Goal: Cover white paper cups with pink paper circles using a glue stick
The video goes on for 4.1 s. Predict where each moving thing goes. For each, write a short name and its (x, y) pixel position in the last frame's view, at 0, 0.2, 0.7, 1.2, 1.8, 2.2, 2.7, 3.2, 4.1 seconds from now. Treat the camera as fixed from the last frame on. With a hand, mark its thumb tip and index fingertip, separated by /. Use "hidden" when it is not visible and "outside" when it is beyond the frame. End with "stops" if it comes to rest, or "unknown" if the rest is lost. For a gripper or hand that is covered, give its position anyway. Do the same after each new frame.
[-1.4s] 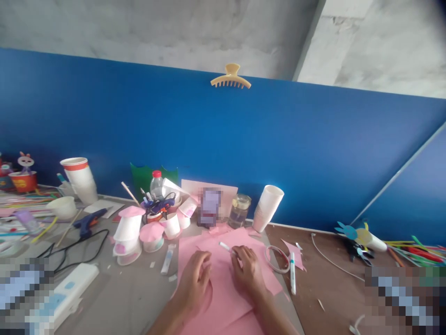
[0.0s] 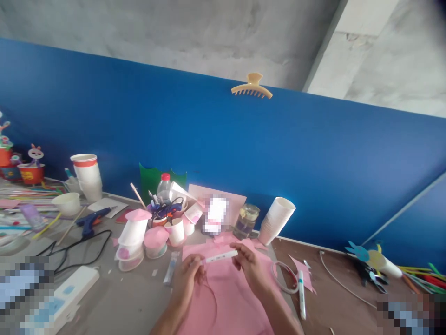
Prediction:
white marker pen: (221, 257) (232, 264) (234, 271) (234, 264) (234, 265) (236, 263) (236, 265) (236, 264) (285, 261)
left hand: (202, 256)/(205, 261) (214, 267)/(217, 270) (232, 290)/(227, 292) (229, 287)/(222, 297) (221, 283)/(222, 297) (222, 287)/(219, 286) (222, 283)/(220, 303) (229, 285)/(225, 301) (216, 268)/(216, 270)
right hand: (235, 248)/(228, 246) (233, 265)/(227, 259) (236, 264)/(231, 269) (227, 271)/(227, 285) (230, 270)/(226, 283) (229, 264)/(231, 276) (232, 266)/(227, 278) (228, 268)/(222, 279) (275, 239)/(269, 230)

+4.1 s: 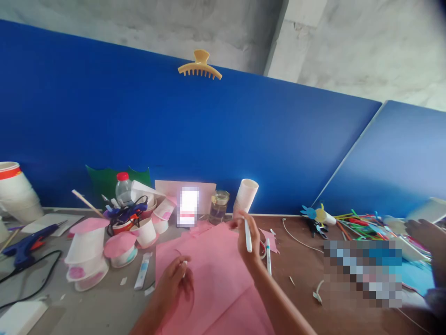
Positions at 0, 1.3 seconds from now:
white marker pen: (248, 235) (252, 173)
right hand: (240, 218)/(235, 211) (254, 184)/(245, 180)

